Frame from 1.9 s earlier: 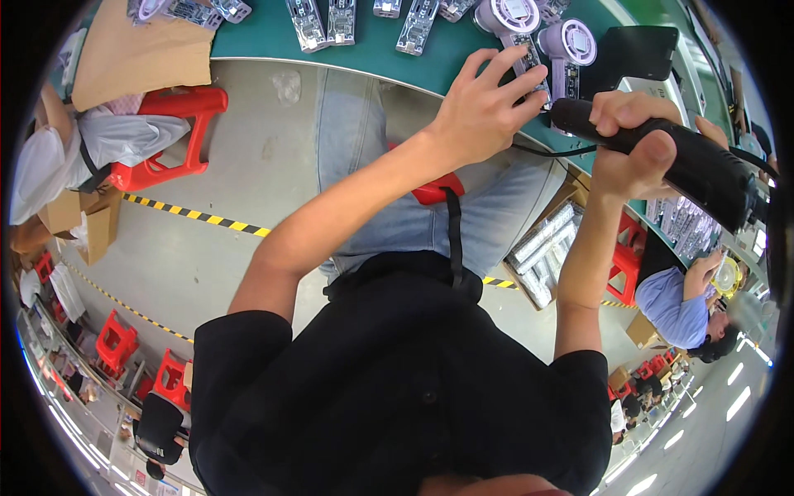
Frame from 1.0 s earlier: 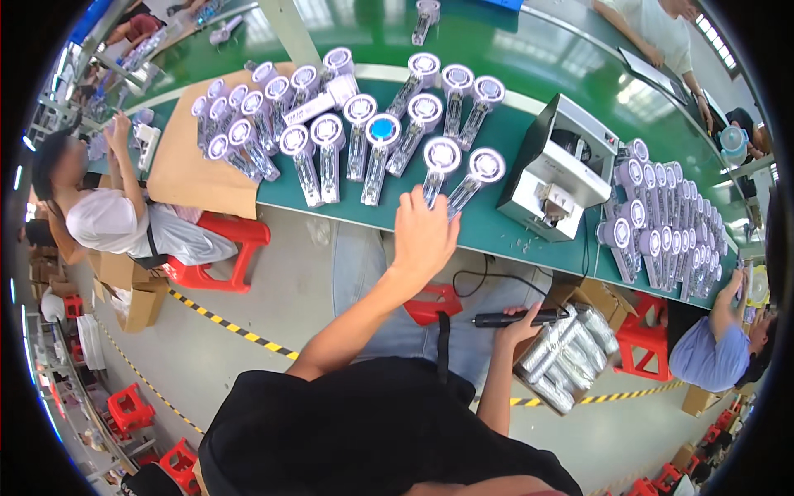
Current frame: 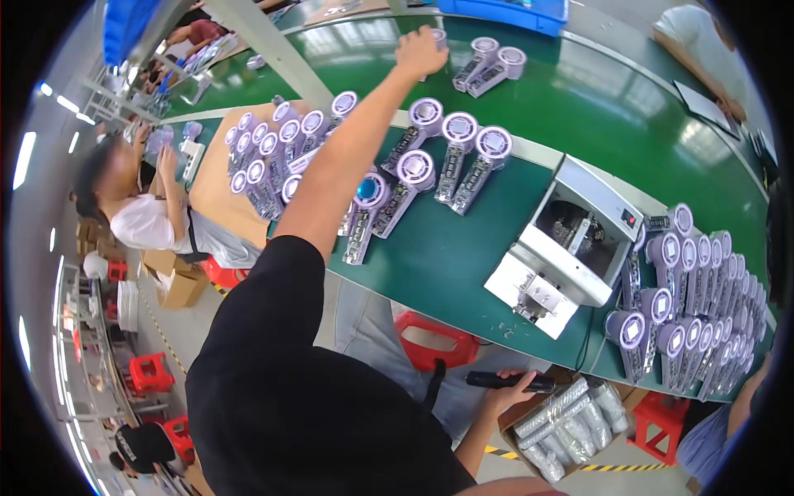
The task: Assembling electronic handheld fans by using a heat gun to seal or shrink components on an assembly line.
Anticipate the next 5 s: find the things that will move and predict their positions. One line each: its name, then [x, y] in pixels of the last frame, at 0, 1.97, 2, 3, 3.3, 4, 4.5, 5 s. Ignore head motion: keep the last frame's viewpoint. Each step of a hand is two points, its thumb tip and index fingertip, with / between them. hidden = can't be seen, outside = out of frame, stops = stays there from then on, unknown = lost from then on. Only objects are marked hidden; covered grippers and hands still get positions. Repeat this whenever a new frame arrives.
black electric screwdriver: [509, 381] [586, 333] [589, 326] [605, 298] [547, 314] [507, 291] [476, 230] [476, 230]
purple handheld fan: [454, 149] [451, 247] [450, 247] [455, 250] [457, 249] [458, 252] [430, 241] [436, 236]
purple handheld fan: [484, 164] [482, 273] [480, 272] [487, 269] [490, 271] [491, 271] hidden hidden
left hand: [442, 51]/[430, 35] [455, 306]/[453, 281] [454, 308]/[455, 285] [458, 311]/[469, 290] [461, 311]/[470, 291] [462, 309]/[467, 292] [445, 302]/[457, 287] [448, 293]/[457, 283]
right hand: [533, 373]/[533, 372] [584, 336]/[664, 273] [590, 334]/[667, 263] [632, 272]/[665, 229] [564, 288]/[619, 244] [491, 248]/[555, 223] [419, 239]/[489, 213] [428, 226]/[500, 212]

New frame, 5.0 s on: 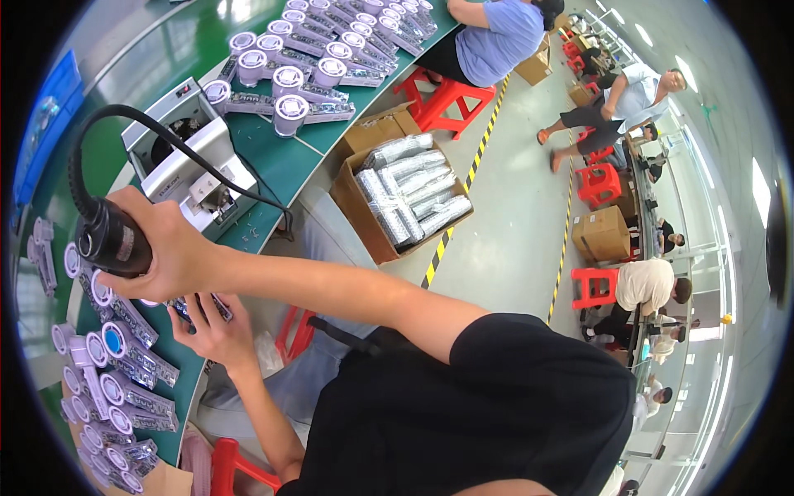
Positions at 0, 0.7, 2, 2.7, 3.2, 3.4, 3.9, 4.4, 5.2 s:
black electric screwdriver: [117, 243] [207, 219] [195, 138] [114, 237] [105, 252] [110, 240] [218, 76] [228, 107] [147, 189]
purple handheld fan: [159, 298] [153, 288] [155, 278] [158, 271] stops
left hand: [212, 296]/[200, 284] [203, 291]/[187, 272] [217, 297]/[197, 273] [221, 297]/[199, 273] [221, 297]/[199, 273] [220, 296]/[199, 273] [216, 298]/[197, 274] [216, 295]/[197, 273] [216, 290]/[180, 281]
right hand: [109, 289]/[105, 215] [179, 278]/[180, 194] [164, 80]/[172, 70] [91, 252]/[72, 154] [78, 289]/[65, 171] [75, 271]/[71, 158] outside/[247, 16] [203, 56]/[212, 75] [109, 161]/[101, 94]

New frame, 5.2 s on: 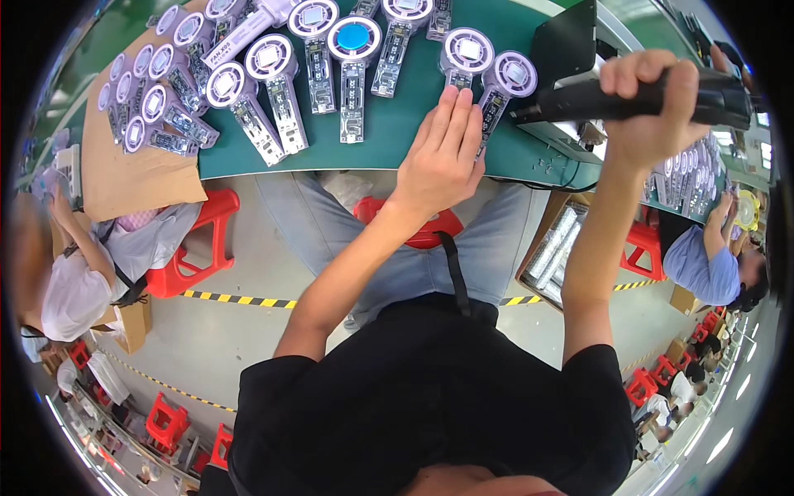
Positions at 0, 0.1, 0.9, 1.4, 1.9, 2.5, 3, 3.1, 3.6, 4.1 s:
black electric screwdriver: [639, 97] [621, 66] [565, 41] [694, 138] [675, 117] [575, 42] [528, 18] [528, 20] [556, 36] [679, 131]
purple handheld fan: [463, 72] [465, 72] [467, 71] [458, 70] [459, 72] [463, 71] [463, 71] [466, 72] [464, 70] [444, 73]
purple handheld fan: [502, 92] [502, 92] [502, 92] [502, 92] [502, 92] [502, 92] [502, 92] [502, 92] [502, 92] [488, 85]
left hand: [475, 149]/[475, 108] [477, 149]/[477, 108] [475, 150]/[475, 111] [473, 146]/[473, 108] [471, 146]/[471, 108] [477, 147]/[475, 111] [482, 145]/[477, 116] [484, 145]/[479, 117] [484, 136]/[482, 104] [492, 142]/[492, 112]
right hand: [682, 75]/[704, 45] [639, 31]/[686, 12] [530, 6]/outside [719, 100]/[724, 89] [704, 89]/[712, 69] outside outside outside outside [695, 96]/[724, 91]

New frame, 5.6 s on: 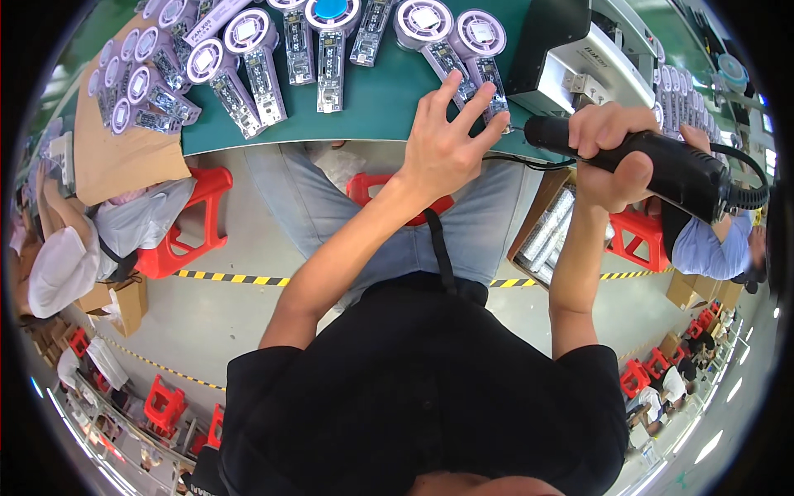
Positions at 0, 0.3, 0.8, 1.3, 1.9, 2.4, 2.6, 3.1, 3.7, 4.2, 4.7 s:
black electric screwdriver: [630, 155] [628, 152] [628, 143] [702, 152] [661, 91] [695, 128] [682, 106] [651, 112] [624, 145] [603, 182] [605, 176]
right hand: [640, 171]/[665, 116] [641, 199]/[674, 103] [654, 154]/[685, 107] [728, 130]/[739, 122] [700, 69]/[692, 43] unknown

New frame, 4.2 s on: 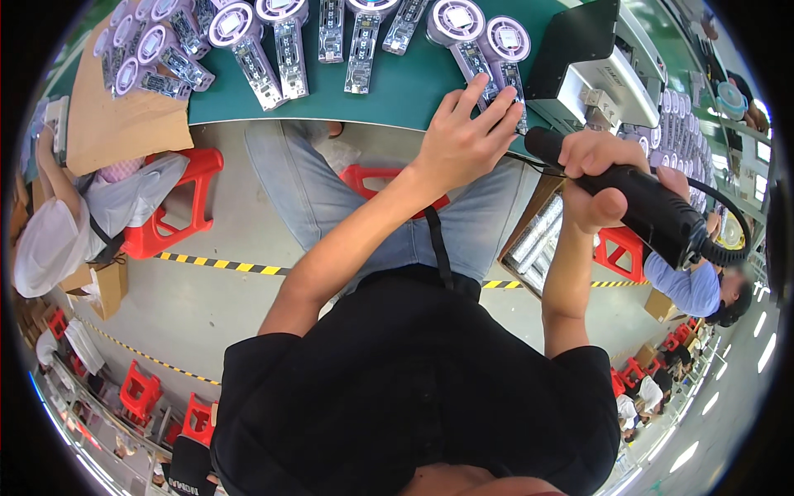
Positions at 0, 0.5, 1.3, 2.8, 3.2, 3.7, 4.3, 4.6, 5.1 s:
black electric screwdriver: [618, 186] [617, 181] [681, 124] [624, 123] [702, 159] [678, 122] [624, 118] [612, 119] [608, 131]
purple handheld fan: [465, 45] [460, 45] [480, 50] [479, 43] [493, 51] [491, 51] [468, 46] [460, 48] [463, 42]
left hand: [507, 134]/[519, 110] [509, 135]/[516, 109] [494, 132]/[502, 101] [482, 121]/[496, 104] [476, 114]/[493, 98] [480, 112]/[495, 93] [484, 114]/[495, 99] stops
right hand: [620, 216]/[601, 159] [644, 218]/[663, 156] [716, 104]/[719, 90] [642, 117]/[671, 87] [724, 134]/[738, 134] [698, 89]/[707, 83] [622, 84]/[672, 64] [602, 86]/[660, 70] [578, 99]/[643, 83]

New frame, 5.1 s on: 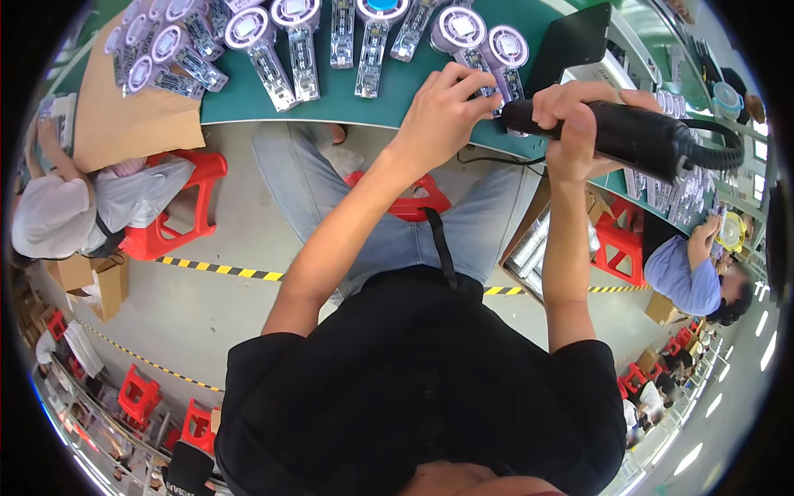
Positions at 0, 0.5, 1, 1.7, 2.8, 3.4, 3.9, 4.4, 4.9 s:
black electric screwdriver: [598, 129] [633, 208] [504, 220] [500, 212] [503, 210] [506, 213] [503, 213] [505, 204] [501, 202]
purple handheld fan: [468, 52] [492, 53] [532, 60] outside outside stops
purple handheld fan: [509, 67] [507, 68] [513, 76] outside outside stops
purple handheld fan: hidden outside outside outside outside outside outside outside [537, 3]
left hand: [488, 116]/[496, 104] [504, 130]/[508, 81] [460, 107]/[461, 60] outside outside [442, 12]/outside [423, 15]/outside [447, 5]/outside [506, 22]/outside
right hand: [570, 101]/[629, 84] [670, 219]/[675, 202] [525, 204]/[521, 206] [517, 197]/[518, 196] [526, 193]/[521, 192] [528, 196]/[523, 194] [527, 198]/[522, 195] [523, 187]/[518, 189] [518, 185]/[513, 190]

